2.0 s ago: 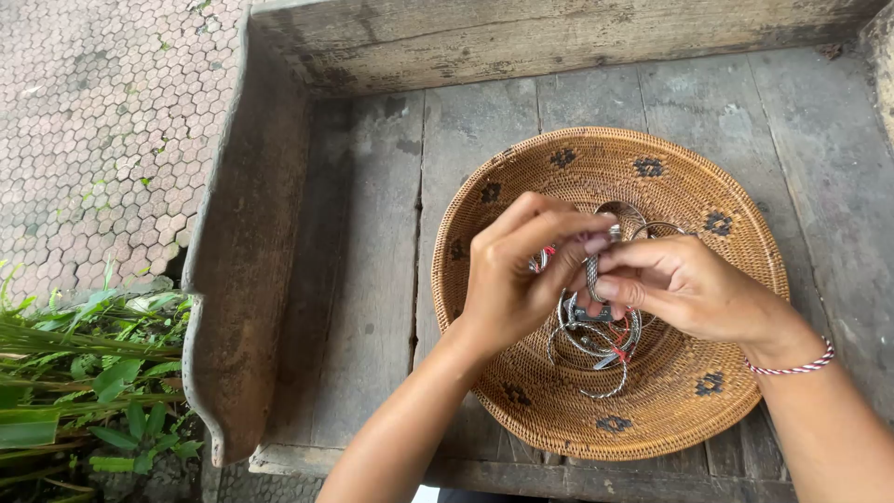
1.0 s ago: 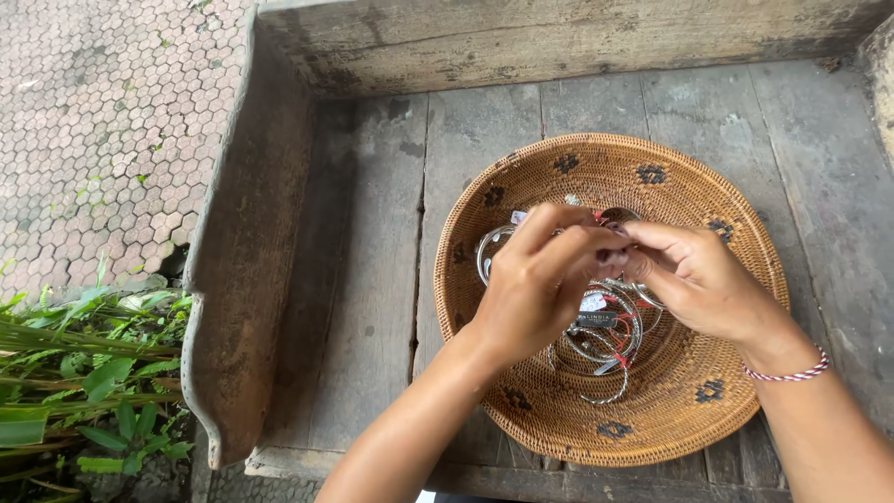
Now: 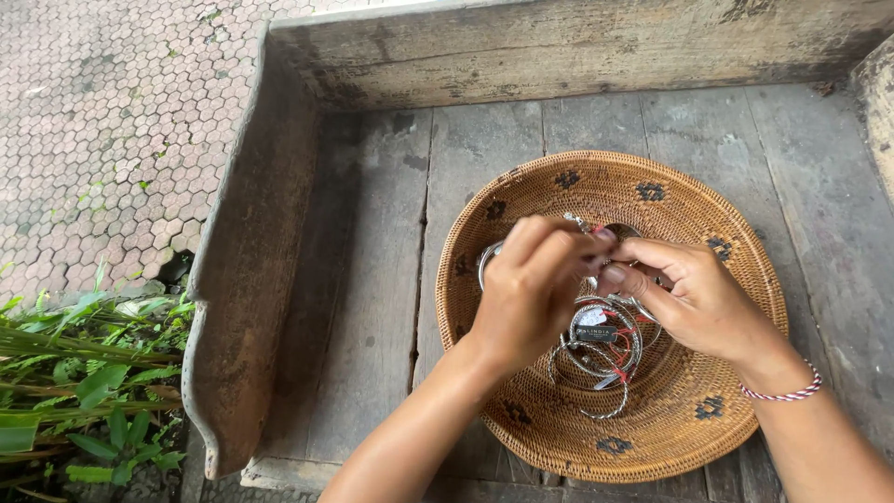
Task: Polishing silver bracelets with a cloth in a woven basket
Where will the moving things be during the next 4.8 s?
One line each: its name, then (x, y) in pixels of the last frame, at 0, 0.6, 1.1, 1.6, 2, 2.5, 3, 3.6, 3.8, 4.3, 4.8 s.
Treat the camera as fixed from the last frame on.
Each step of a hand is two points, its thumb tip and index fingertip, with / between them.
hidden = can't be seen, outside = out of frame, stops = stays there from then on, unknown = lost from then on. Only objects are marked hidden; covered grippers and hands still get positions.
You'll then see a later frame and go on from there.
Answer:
braided silver bracelet: (587, 232) (592, 226) (593, 229) (585, 227) (586, 256) (597, 265) (591, 216) (600, 262) (589, 224) (601, 269) (588, 259)
purple polishing cloth: (601, 240) (608, 241) (608, 244) (609, 242) (578, 217) (588, 226) (617, 236) (590, 220) (611, 236) (590, 219) (572, 213)
left hand: (577, 257)/(599, 242) (588, 260)/(603, 251) (586, 268)/(612, 255) (591, 269)/(617, 257) (572, 235)/(577, 226) (575, 249)/(591, 235) (619, 287)/(635, 268) (581, 250)/(592, 242) (589, 266)/(609, 249) (580, 253)/(596, 246) (558, 223)/(571, 214)
right hand: (610, 278)/(600, 283) (615, 271)/(597, 267) (614, 275)/(597, 274) (605, 283)/(597, 280) (599, 291)/(584, 278) (598, 294)/(586, 283) (608, 293)/(592, 263) (600, 296)/(591, 284) (601, 298)/(581, 270) (599, 300)/(580, 277) (602, 310)/(568, 288)

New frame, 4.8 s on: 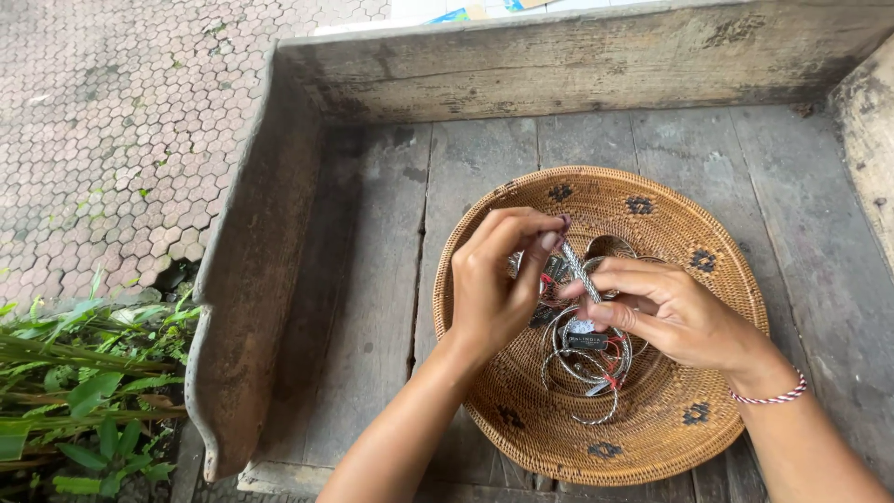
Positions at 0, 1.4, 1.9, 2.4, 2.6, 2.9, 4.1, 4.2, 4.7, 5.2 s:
braided silver bracelet: (578, 268) (588, 262) (590, 274) (607, 288) (600, 255) (613, 290) stops
purple polishing cloth: (562, 224) (557, 248) (554, 251) (597, 261) (621, 266) hidden hidden hidden (582, 261) (582, 259)
left hand: (549, 234)/(561, 225) (553, 250)/(571, 228) (554, 255)/(569, 239) (581, 273)/(602, 254) (609, 299)/(634, 284) (590, 280)/(621, 264) (591, 280)/(622, 268) (589, 279)/(614, 265) (577, 263)/(587, 245) (584, 275)/(599, 258)
right hand: (591, 317)/(559, 296) (603, 290)/(579, 298) (629, 305)/(582, 236) (621, 314)/(583, 251) (633, 296)/(591, 244) (607, 313)/(584, 244) (610, 313)/(591, 243) (613, 311)/(587, 244) (633, 340)/(598, 250) (611, 320)/(601, 277)

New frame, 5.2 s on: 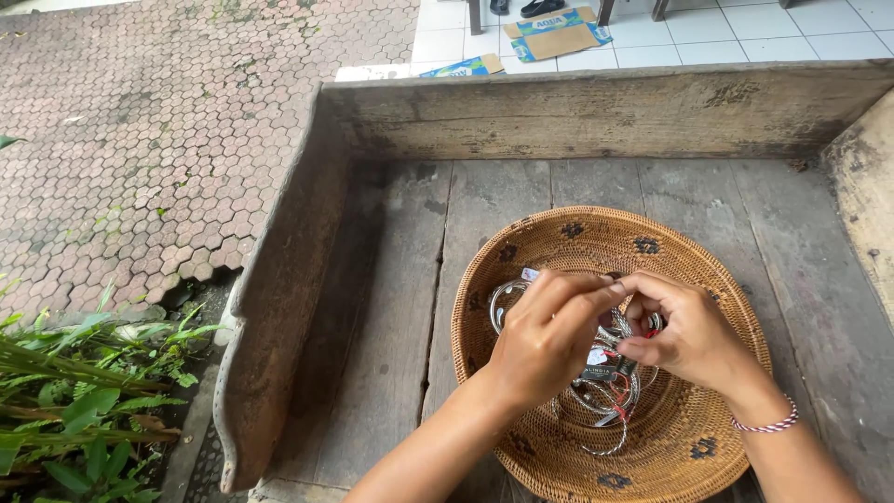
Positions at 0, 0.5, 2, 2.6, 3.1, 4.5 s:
purple polishing cloth: (597, 291) (596, 290) (590, 292) (596, 289) (621, 318) (599, 293)
left hand: (601, 305)/(614, 289) (574, 295)/(595, 279) (578, 292)/(595, 274) (588, 293)/(598, 279) (609, 311)/(624, 300) (578, 293)/(601, 282)
right hand: (624, 350)/(613, 310) (618, 380)/(604, 292) (626, 359)/(613, 290) (633, 386)/(613, 289) (619, 354)/(607, 315) (615, 385)/(600, 293)

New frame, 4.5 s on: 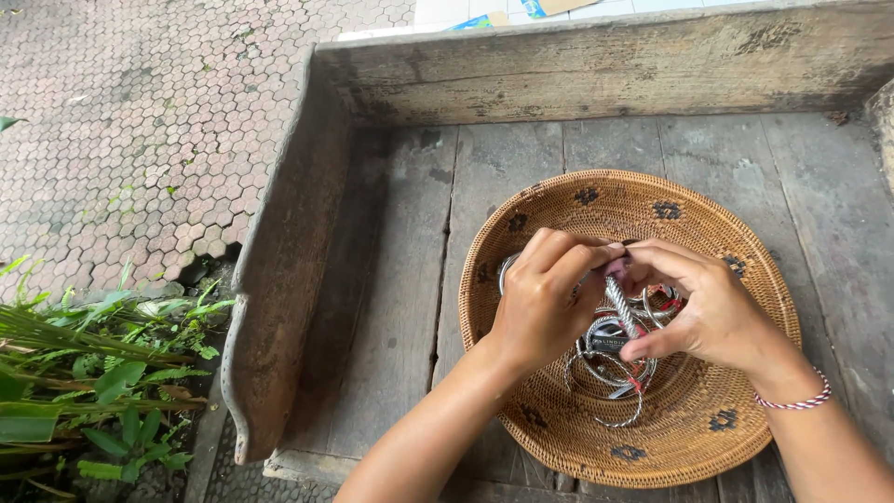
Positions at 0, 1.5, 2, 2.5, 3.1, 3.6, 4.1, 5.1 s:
braided silver bracelet: (622, 306) (631, 308) (632, 308) (632, 308) (637, 275) (630, 291) (622, 299) (634, 308)
purple polishing cloth: (615, 265) (634, 270) (629, 268) (642, 285) (642, 271) (614, 264) (626, 260) (638, 278)
left hand: (591, 265)/(617, 254) (611, 267)/(617, 252) (602, 266)/(622, 254) (614, 271)/(636, 259) (626, 301)/(648, 277) (597, 262)/(616, 248) (603, 272)/(611, 251) (604, 274)/(639, 267)
right hand: (629, 361)/(615, 264) (630, 356)/(616, 270) (630, 356)/(614, 255) (623, 327)/(617, 287) (630, 316)/(615, 269) (636, 332)/(611, 269) (628, 351)/(616, 283) (631, 328)/(624, 250)

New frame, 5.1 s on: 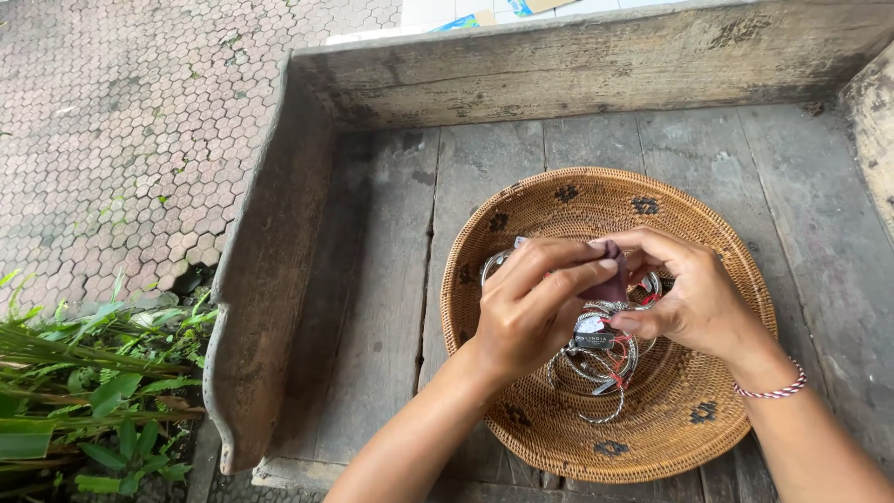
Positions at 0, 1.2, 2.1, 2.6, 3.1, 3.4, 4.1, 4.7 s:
braided silver bracelet: (612, 306) (621, 278) (615, 265) (605, 264) (625, 290) (611, 288) (621, 291) hidden
purple polishing cloth: (608, 277) (580, 267) (551, 258) (565, 257) (604, 244) (610, 236) (624, 253) (620, 268)
left hand: (574, 274)/(608, 266) (570, 273)/(582, 255) (536, 253)/(540, 240) (581, 263)/(571, 266) (600, 293)/(608, 280) (596, 276)/(610, 249) (605, 285)/(621, 256) (597, 290)/(622, 274)
right hand: (609, 326)/(601, 248) (621, 344)/(604, 236) (623, 312)/(605, 229) (604, 304)/(599, 227) (602, 316)/(600, 234) (607, 316)/(601, 224) (607, 311)/(600, 234) (643, 314)/(586, 241)

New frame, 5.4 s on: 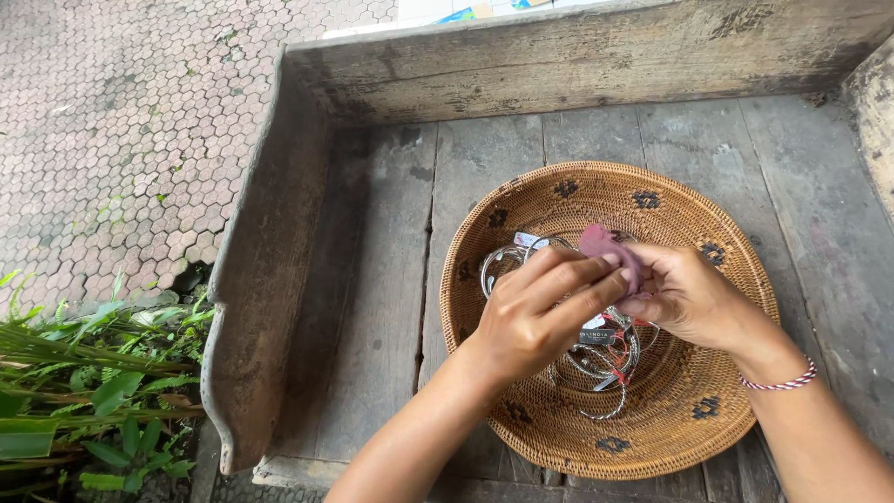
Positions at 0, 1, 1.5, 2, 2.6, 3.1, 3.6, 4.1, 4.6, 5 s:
braided silver bracelet: hidden (616, 276) (611, 292) (624, 275) (625, 276) (649, 239) (614, 258) (619, 285) (629, 278) (620, 266)
purple polishing cloth: (612, 256) (593, 246) (607, 264) (607, 261) (608, 260) (629, 224) (599, 230) (620, 259) (614, 249) (609, 242)
left hand: (601, 295)/(624, 274) (581, 258)/(587, 237) (597, 268)/(606, 257) (594, 274)/(596, 255) (584, 273)/(600, 247) (625, 269)/(622, 216) (583, 241)/(598, 222) (614, 272)/(622, 249) (604, 256)/(611, 241) (587, 254)/(590, 242)
right hand: (625, 309)/(627, 286) (624, 313)/(601, 250) (628, 295)/(609, 282) (636, 287)/(605, 286) (622, 283)/(621, 276) (638, 257)/(615, 236) (613, 310)/(606, 226) (625, 287)/(598, 254) (618, 312)/(596, 244) (615, 305)/(601, 239)

